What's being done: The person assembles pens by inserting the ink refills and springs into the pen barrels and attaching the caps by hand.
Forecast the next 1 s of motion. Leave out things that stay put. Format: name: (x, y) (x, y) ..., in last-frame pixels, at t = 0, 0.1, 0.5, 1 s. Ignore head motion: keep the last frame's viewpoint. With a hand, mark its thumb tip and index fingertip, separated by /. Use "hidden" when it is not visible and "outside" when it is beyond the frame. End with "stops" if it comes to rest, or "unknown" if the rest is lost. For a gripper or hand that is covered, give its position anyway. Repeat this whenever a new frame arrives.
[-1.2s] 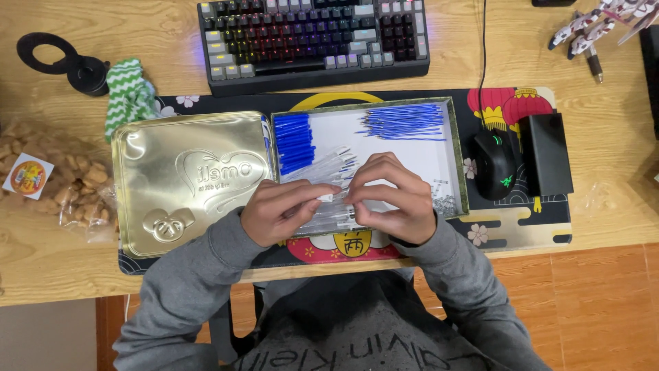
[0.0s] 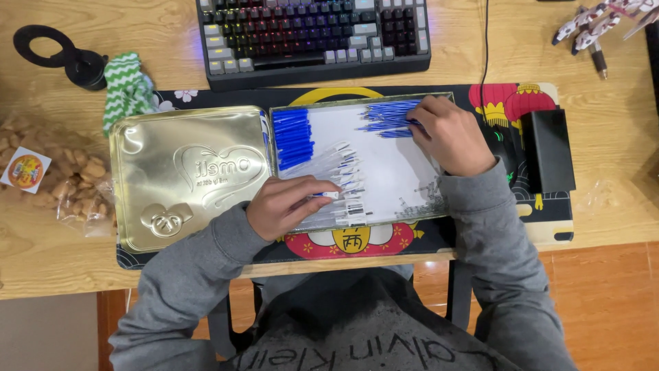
clear pen barrel: (318, 195) (321, 197) (316, 192) (315, 179)
blue ink refill: hidden hidden (415, 131) (379, 168)
left hand: (328, 197)/(340, 189) (329, 198)/(341, 190) (324, 192)/(339, 182) (320, 180)/(334, 171)
right hand: (415, 127)/(414, 119) (414, 127)/(412, 120) (403, 127)/(402, 123) (378, 165)/(377, 170)

